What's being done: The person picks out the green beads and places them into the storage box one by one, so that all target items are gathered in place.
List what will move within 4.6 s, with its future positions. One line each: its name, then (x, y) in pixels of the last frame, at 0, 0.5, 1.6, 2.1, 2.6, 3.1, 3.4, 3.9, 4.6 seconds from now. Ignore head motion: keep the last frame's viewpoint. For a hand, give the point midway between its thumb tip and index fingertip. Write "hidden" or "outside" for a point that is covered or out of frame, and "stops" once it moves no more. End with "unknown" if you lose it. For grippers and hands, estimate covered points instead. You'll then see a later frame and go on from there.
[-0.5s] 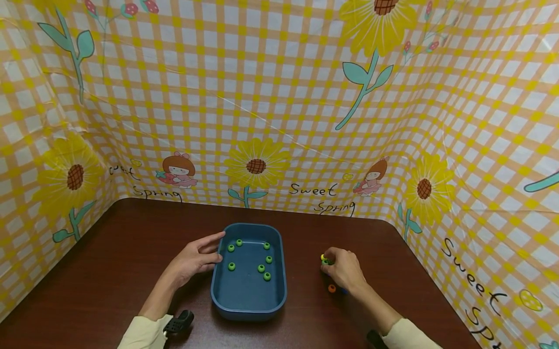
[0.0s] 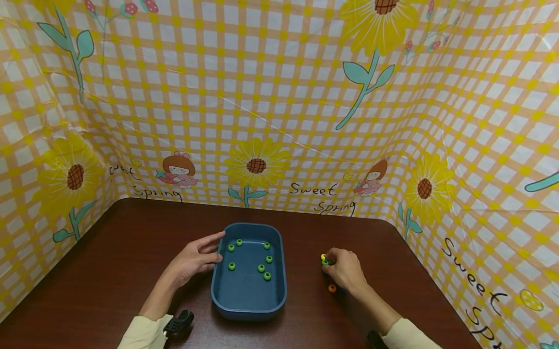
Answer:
green bead: (325, 263) (325, 264) (303, 248) (291, 243) (277, 245) (266, 250) (262, 255) (260, 260) (260, 262)
right hand: (338, 261) (337, 263) (316, 246) (303, 241) (290, 244) (278, 249) (274, 254) (273, 259) (272, 261)

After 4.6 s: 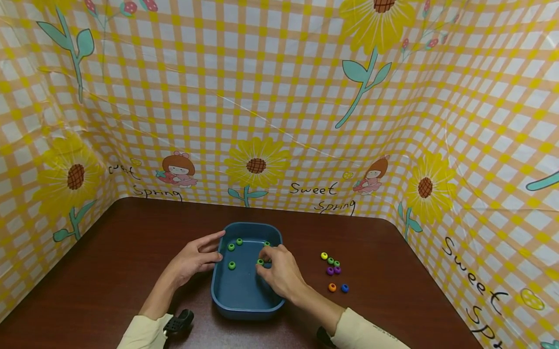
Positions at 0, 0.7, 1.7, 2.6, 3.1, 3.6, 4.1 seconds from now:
green bead: (260, 262) (260, 261) (225, 286) stops
right hand: (273, 261) (272, 261) (272, 260) (277, 254) (299, 246) (324, 247) (342, 248)

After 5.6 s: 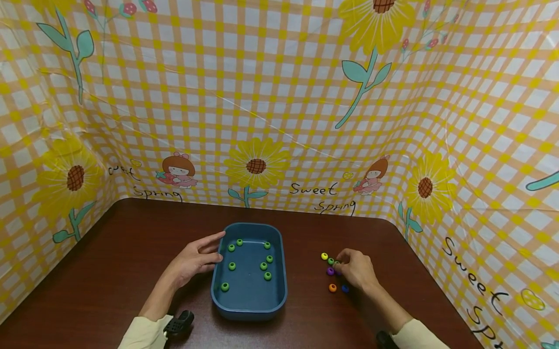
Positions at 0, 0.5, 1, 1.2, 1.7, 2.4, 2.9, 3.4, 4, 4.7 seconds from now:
green bead: (336, 264) (337, 264) (337, 258) (333, 254) (318, 246) (292, 240) (278, 243) (270, 244) (266, 251) (265, 253)
right hand: (349, 262) (350, 263) (350, 257) (346, 252) (330, 245) (305, 240) (291, 242) (283, 244) (279, 250) (279, 252)

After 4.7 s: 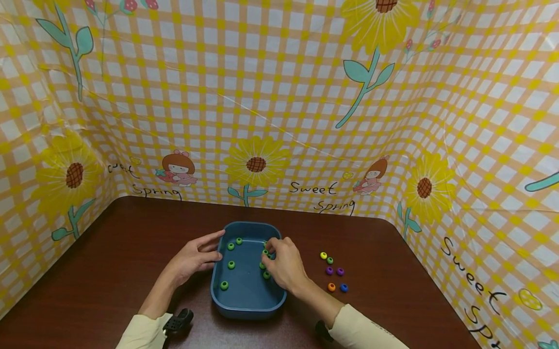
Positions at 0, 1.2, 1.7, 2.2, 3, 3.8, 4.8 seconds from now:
green bead: (265, 252) (267, 254) (254, 250) (241, 246) stops
right hand: (278, 251) (278, 252) (279, 252) (279, 252) (280, 249) (305, 243) (339, 249)

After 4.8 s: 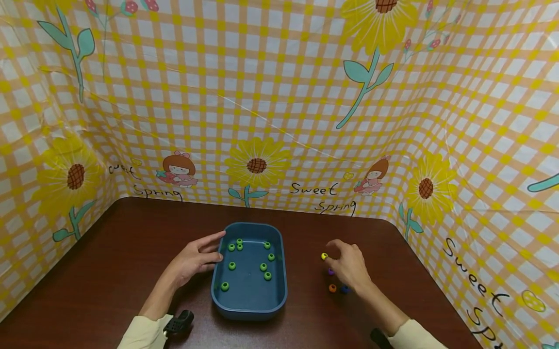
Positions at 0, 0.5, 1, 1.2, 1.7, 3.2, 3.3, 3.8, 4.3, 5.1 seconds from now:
green bead: (331, 261) (331, 261) (330, 260) (331, 261) (331, 260) (292, 241) (288, 241) (270, 244) (263, 251) (262, 257)
right hand: (340, 250) (345, 254) (343, 258) (343, 259) (343, 260) (305, 241) (301, 240) (285, 242) (277, 248) (275, 256)

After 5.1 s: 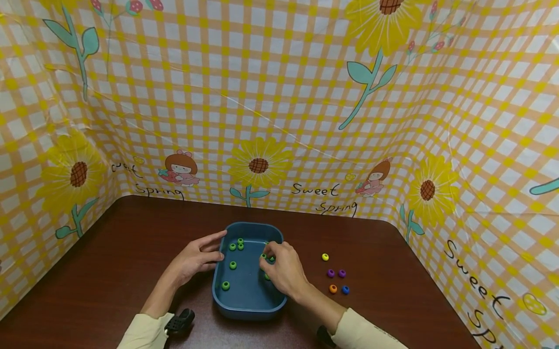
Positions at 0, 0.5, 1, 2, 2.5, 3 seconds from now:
green bead: (264, 256) (264, 259) (263, 260) (233, 304) stops

